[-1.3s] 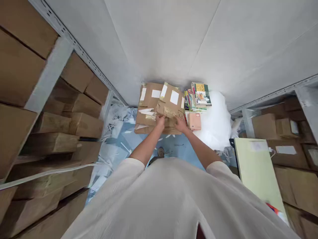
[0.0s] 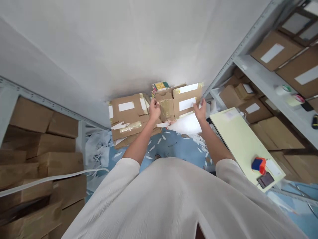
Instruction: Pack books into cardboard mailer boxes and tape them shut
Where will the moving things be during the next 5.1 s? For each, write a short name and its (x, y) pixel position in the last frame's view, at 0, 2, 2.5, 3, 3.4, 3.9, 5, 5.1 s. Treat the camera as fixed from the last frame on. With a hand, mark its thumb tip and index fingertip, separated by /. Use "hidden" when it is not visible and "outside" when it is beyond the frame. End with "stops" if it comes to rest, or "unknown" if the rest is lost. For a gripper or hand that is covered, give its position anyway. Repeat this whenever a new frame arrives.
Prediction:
small cardboard mailer box: (178, 103) (243, 135) (243, 135) (241, 134) (241, 133) (243, 136) (234, 132) (234, 134)
blue and orange tape dispenser: (259, 165) (259, 165) (259, 165) (259, 165) (259, 157) (256, 159) (273, 137) (271, 135)
left hand: (159, 99)/(158, 103) (250, 125)/(251, 120) (255, 121)/(253, 120) (253, 129)/(257, 130) (253, 136)/(258, 132) (255, 136)/(260, 134) (244, 131)/(249, 129) (245, 134)/(250, 132)
right hand: (194, 102)/(201, 97) (265, 139)/(264, 142) (265, 140)/(265, 144) (262, 138)/(262, 142) (257, 156)/(257, 158) (252, 161)/(250, 161) (281, 141)/(276, 143) (279, 138)/(273, 142)

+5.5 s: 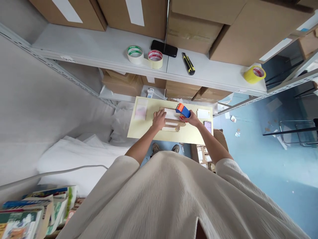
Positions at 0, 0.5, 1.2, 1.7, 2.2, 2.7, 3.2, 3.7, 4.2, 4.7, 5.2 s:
blue and orange tape dispenser: (183, 111) (182, 113) (179, 111) (172, 111) (166, 111) (165, 112) (165, 112) (170, 111) (198, 113) (208, 115) (198, 117)
left hand: (165, 118)/(168, 112) (172, 109)/(171, 106) unknown
right hand: (180, 118)/(187, 115) (179, 119)/(186, 115) (182, 116)/(184, 111) (178, 117)/(181, 111) (175, 117)/(178, 111) (174, 117)/(178, 112) (175, 117)/(178, 112) (178, 117)/(180, 111) (200, 120)/(202, 115) (208, 121)/(209, 117) (199, 122)/(198, 116)

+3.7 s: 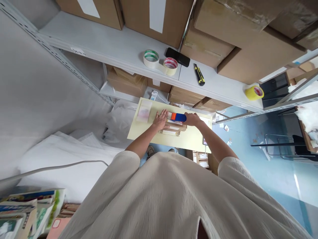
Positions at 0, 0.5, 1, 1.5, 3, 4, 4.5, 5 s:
small cardboard mailer box: (171, 124) (171, 123) (172, 123) (172, 123) (174, 123) (173, 122) (177, 112) (174, 120)
blue and orange tape dispenser: (179, 118) (200, 122) (206, 124) (195, 125) (198, 128) (197, 133) stops
left hand: (170, 127)/(169, 112) (171, 125)/(168, 112) (173, 125)/(170, 113) (173, 126)/(171, 112) (174, 127)/(172, 113) (168, 117)/(165, 108) (170, 111)/(168, 102) (164, 122)/(161, 117)
right hand: (182, 123)/(184, 118) (202, 128)/(204, 123) (209, 130)/(210, 125) (200, 130)/(199, 124) (198, 132)/(198, 131) (187, 120)/(189, 117) (189, 117)/(192, 113) (186, 127)/(187, 127)

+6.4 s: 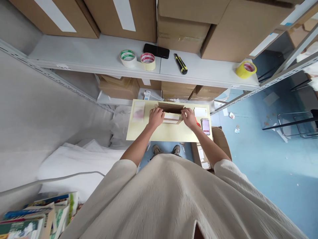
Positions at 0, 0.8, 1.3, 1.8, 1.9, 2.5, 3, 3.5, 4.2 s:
pink item in white foam sleeve: (139, 112) (139, 112) (139, 112) (138, 111) (139, 110) (140, 110) (150, 91) (170, 116) (167, 117)
left hand: (163, 113)/(164, 113) (163, 125)/(162, 116) (161, 121)/(161, 114) (137, 113)/(137, 110) (136, 114)/(134, 113) (139, 114)/(137, 113) (147, 99)/(145, 98) (164, 113)/(166, 111) (159, 116)/(155, 108)
right hand: (182, 111)/(180, 109) (175, 124)/(176, 109) (174, 125)/(175, 108) (175, 125)/(175, 109) (174, 125)/(175, 108) (173, 125)/(175, 108) (174, 124)/(175, 107) (174, 123)/(180, 108) (178, 119)/(184, 107)

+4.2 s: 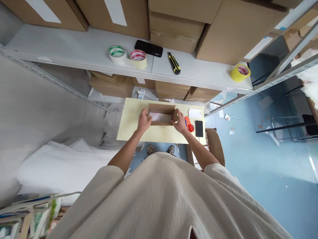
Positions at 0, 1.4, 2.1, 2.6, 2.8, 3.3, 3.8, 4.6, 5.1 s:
small cardboard mailer box: (161, 114) (160, 116) (161, 116) (161, 117) (161, 116) (162, 117) (165, 118) stops
blue and orange tape dispenser: (189, 124) (189, 124) (189, 124) (189, 124) (187, 122) (187, 123) (187, 113) (176, 113) (172, 114)
left hand: (151, 117)/(148, 108) (159, 120)/(161, 113) (160, 124)/(161, 115) (158, 125)/(160, 115) (159, 125)/(160, 115) (162, 127)/(162, 116) (163, 126)/(165, 117) (163, 112)/(163, 109) (164, 113)/(160, 108)
right hand: (171, 121)/(177, 108) (189, 127)/(192, 125) (172, 123)/(173, 114) (175, 122)/(177, 116) (184, 125)/(185, 123) (186, 128)/(185, 127) (188, 113)/(189, 115) (172, 121)/(179, 116) (175, 123)/(177, 116)

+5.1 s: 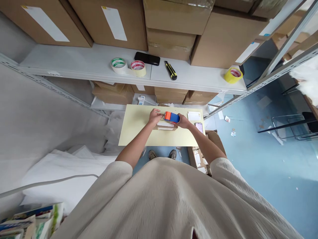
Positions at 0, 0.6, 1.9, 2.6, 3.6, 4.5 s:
blue and orange tape dispenser: (171, 118) (165, 116) (163, 118) (162, 118) (163, 118) (191, 121)
left hand: (164, 116)/(160, 112) (158, 116)/(152, 112) (149, 120)/(145, 117) (152, 121)/(153, 118) (155, 125)/(157, 114) (155, 124)/(157, 113)
right hand: (175, 126)/(177, 119) (170, 123)/(171, 118) (169, 122)/(170, 117) (169, 122)/(170, 117) (170, 122)/(169, 118) (193, 127)/(196, 122)

